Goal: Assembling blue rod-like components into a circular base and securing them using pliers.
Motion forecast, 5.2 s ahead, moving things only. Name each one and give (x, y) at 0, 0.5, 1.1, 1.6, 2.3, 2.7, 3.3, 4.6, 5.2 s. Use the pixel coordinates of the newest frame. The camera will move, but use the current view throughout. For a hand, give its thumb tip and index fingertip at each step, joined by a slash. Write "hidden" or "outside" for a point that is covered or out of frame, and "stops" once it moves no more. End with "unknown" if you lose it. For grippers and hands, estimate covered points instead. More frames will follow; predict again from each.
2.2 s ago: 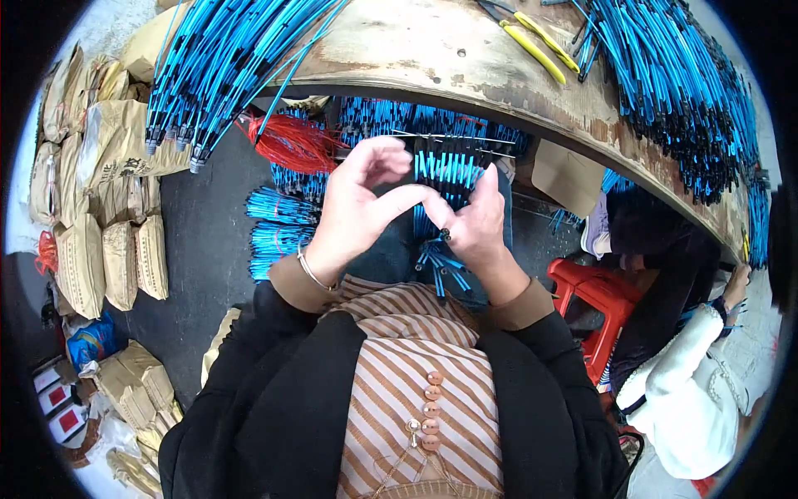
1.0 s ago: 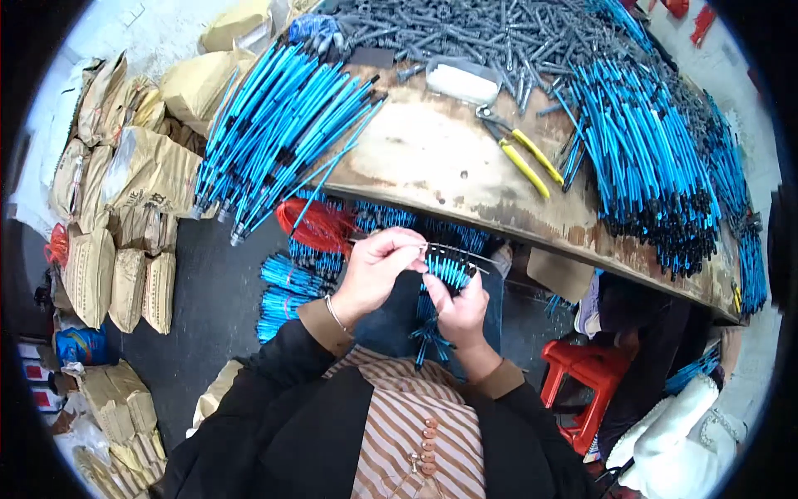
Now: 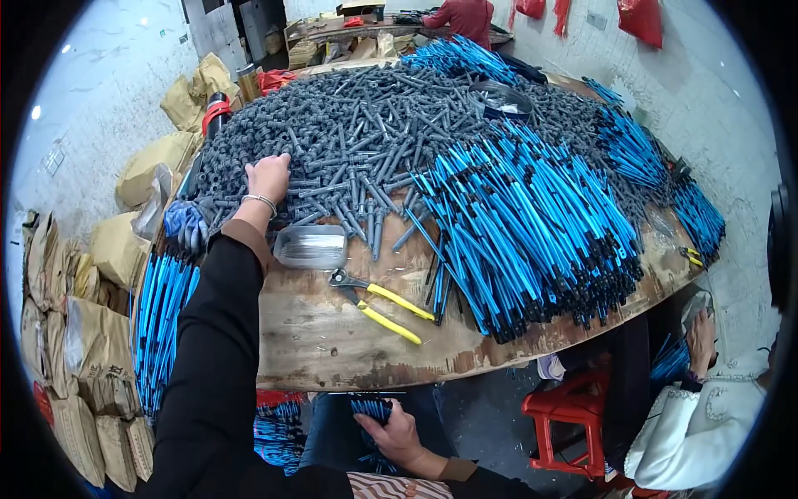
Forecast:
bundle of blue ribs threaded on wire: (370, 412) (354, 430) (343, 433) (346, 423) (343, 421) (340, 424) (336, 425) (333, 451) (335, 451)
gray slotted plastic hub: hidden (210, 200) (287, 399) (299, 400) (305, 400) (304, 401) (300, 413) (301, 434) (307, 416)
left hand: (285, 171)/(280, 160) (233, 218)/(233, 195) (288, 406)/(290, 385) (287, 401)/(292, 375) (307, 417)/(301, 386) (315, 422)/(296, 388) (308, 434)/(297, 404) (302, 447)/(300, 420) (309, 431)/(307, 400)
right hand: (358, 417)/(371, 405) (347, 437)/(362, 427) (334, 441)/(349, 427) (337, 432)/(350, 415) (334, 429)/(348, 412) (332, 432)/(344, 414) (330, 432)/(342, 418) (325, 440)/(346, 432) (328, 434)/(349, 427)

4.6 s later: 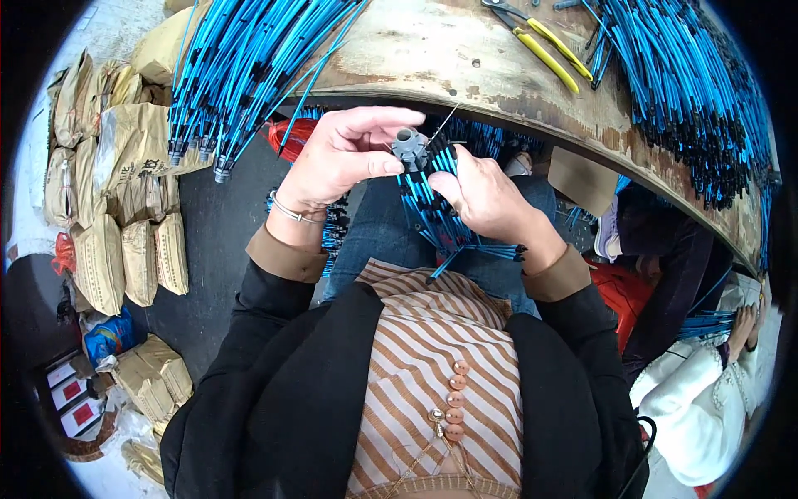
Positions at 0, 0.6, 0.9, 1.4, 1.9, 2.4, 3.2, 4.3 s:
bundle of blue ribs threaded on wire: (430, 196) (442, 191) (434, 201) (413, 188) (395, 193) (384, 198) (384, 219) (396, 209)
gray slotted plastic hub: (410, 147) (430, 120) (411, 102) (380, 122) (361, 123) (350, 136) (346, 149) (353, 160)
left hand: (402, 170)/(418, 123) (426, 142)/(438, 98) (416, 124)/(402, 95) (388, 144)/(376, 111) (382, 142)/(382, 119) (376, 151)/(368, 131) (382, 171)/(370, 135) (386, 164)/(386, 158)
right hand: (429, 175)/(453, 175) (438, 165)/(460, 169) (422, 147)/(444, 147) (413, 168)/(429, 162) (392, 169)/(414, 168) (386, 177)/(407, 179) (379, 186)/(393, 186) (413, 179)/(411, 172)

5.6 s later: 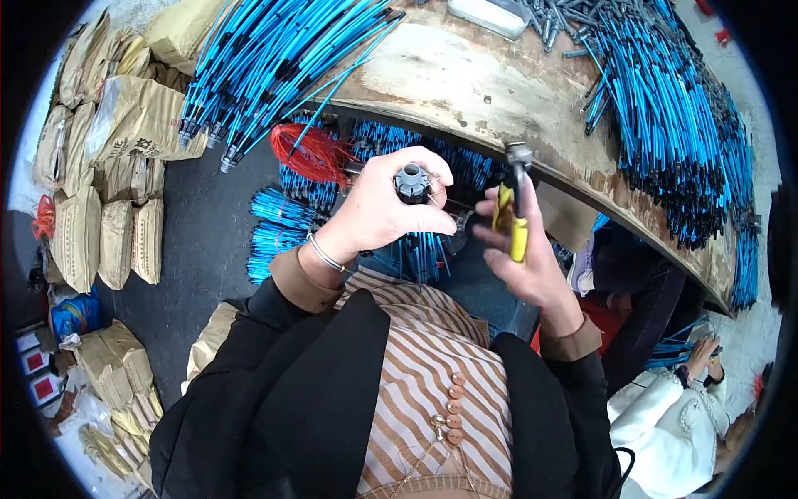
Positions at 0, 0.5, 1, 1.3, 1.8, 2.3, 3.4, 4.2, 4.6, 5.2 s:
bundle of blue ribs threaded on wire: (424, 247) (420, 247) (415, 276) (406, 274) (408, 282) (420, 267) (428, 265) (433, 265) (425, 278) (428, 284)
gray slotted plastic hub: (413, 181) (412, 181) (411, 218) (403, 215) (413, 225) (424, 209) (437, 198) (441, 192) (439, 212) (438, 224)
yellow-handled pliers: (514, 202) (500, 202) (487, 283) (484, 272) (487, 287) (502, 245) (514, 248) (524, 231) (508, 265) (503, 288)
left hand: (448, 220)/(447, 184) (453, 230)/(442, 186) (435, 277)/(455, 223) (433, 274)/(448, 226) (441, 280)/(452, 241) (455, 251)/(457, 221) (465, 247)/(478, 205) (464, 247)/(479, 201) (461, 265)/(476, 222) (455, 283)/(470, 244)
right hand: (490, 245)/(505, 176) (525, 207)/(505, 185) (511, 336)/(473, 293) (519, 326)/(486, 291) (526, 343)/(490, 316) (540, 283)/(515, 224) (540, 289)/(530, 274) (538, 242)/(530, 212) (540, 298)/(523, 254) (515, 346)/(505, 282)

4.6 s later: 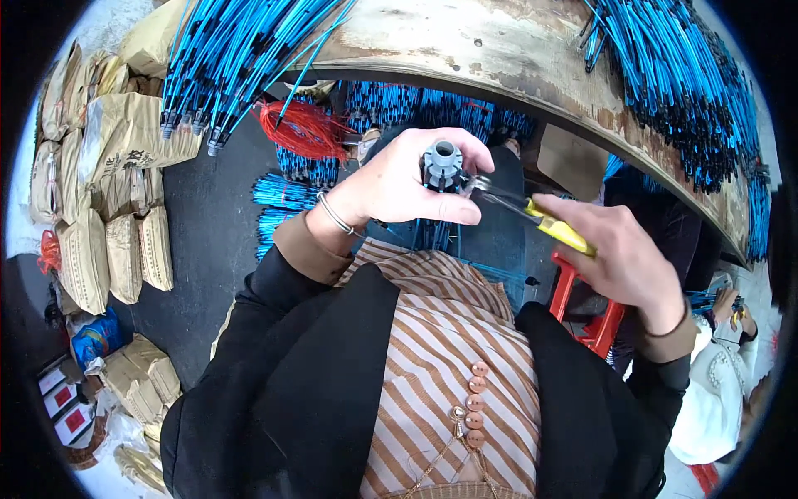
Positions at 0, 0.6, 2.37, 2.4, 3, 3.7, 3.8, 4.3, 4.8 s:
bundle of blue ribs threaded on wire: (436, 233) (441, 239) (437, 242) (438, 242) (410, 190) (526, 215) (555, 227) (506, 186) (458, 183)
gray slotted plastic hub: (443, 160) (444, 173) (428, 178) (428, 178) (343, 109) (305, 123) (330, 134) hidden hidden
yellow-handled pliers: (526, 210) (522, 237) (523, 218) (525, 219) (546, 54) (551, 69) stops
left hand: (474, 214)/(485, 167) (470, 235)/(482, 191) (458, 225)/(468, 190) (458, 227)/(470, 191) (398, 139)/(412, 102) (305, 111)/(355, 83) (341, 112)/(393, 93) (477, 246)/(470, 166) (450, 236)/(452, 184)
right hand: (563, 247)/(539, 198) (542, 301)/(523, 232) (557, 253)/(536, 212) (561, 255)/(540, 215) (566, 89)/(578, 68) (571, 264)/(618, 183) (606, 281)/(654, 205) (490, 186)/(520, 162) (441, 194)/(473, 154)

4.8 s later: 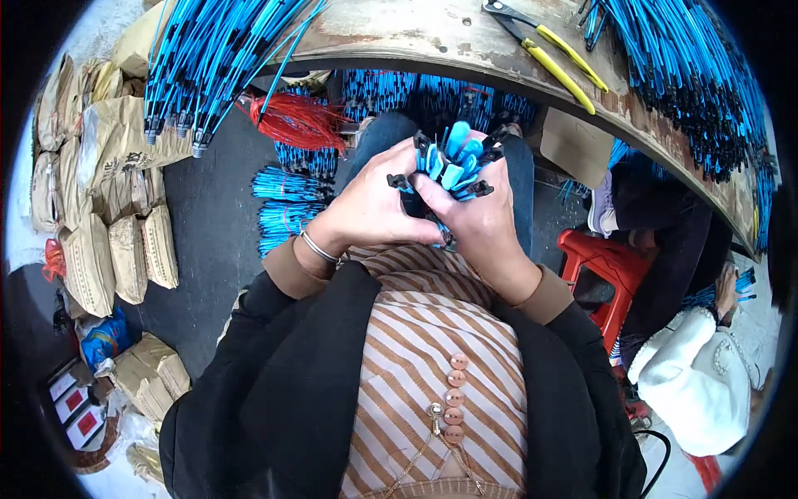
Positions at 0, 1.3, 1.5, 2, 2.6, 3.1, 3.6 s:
bundle of blue ribs threaded on wire: (446, 172) (441, 184) (442, 190) (434, 189) (475, 190) (467, 153) (463, 155)
left hand: (440, 229)/(439, 174) (439, 195)/(442, 171) (439, 200)/(447, 179) (438, 202)/(448, 184) (462, 218)/(482, 155) outside unknown
right hand: (428, 185)/(461, 140) (442, 237)/(456, 149) (446, 224)/(442, 186) (434, 210)/(436, 199) (462, 205)/(470, 193) (470, 173)/(465, 150) (468, 181)/(460, 152)

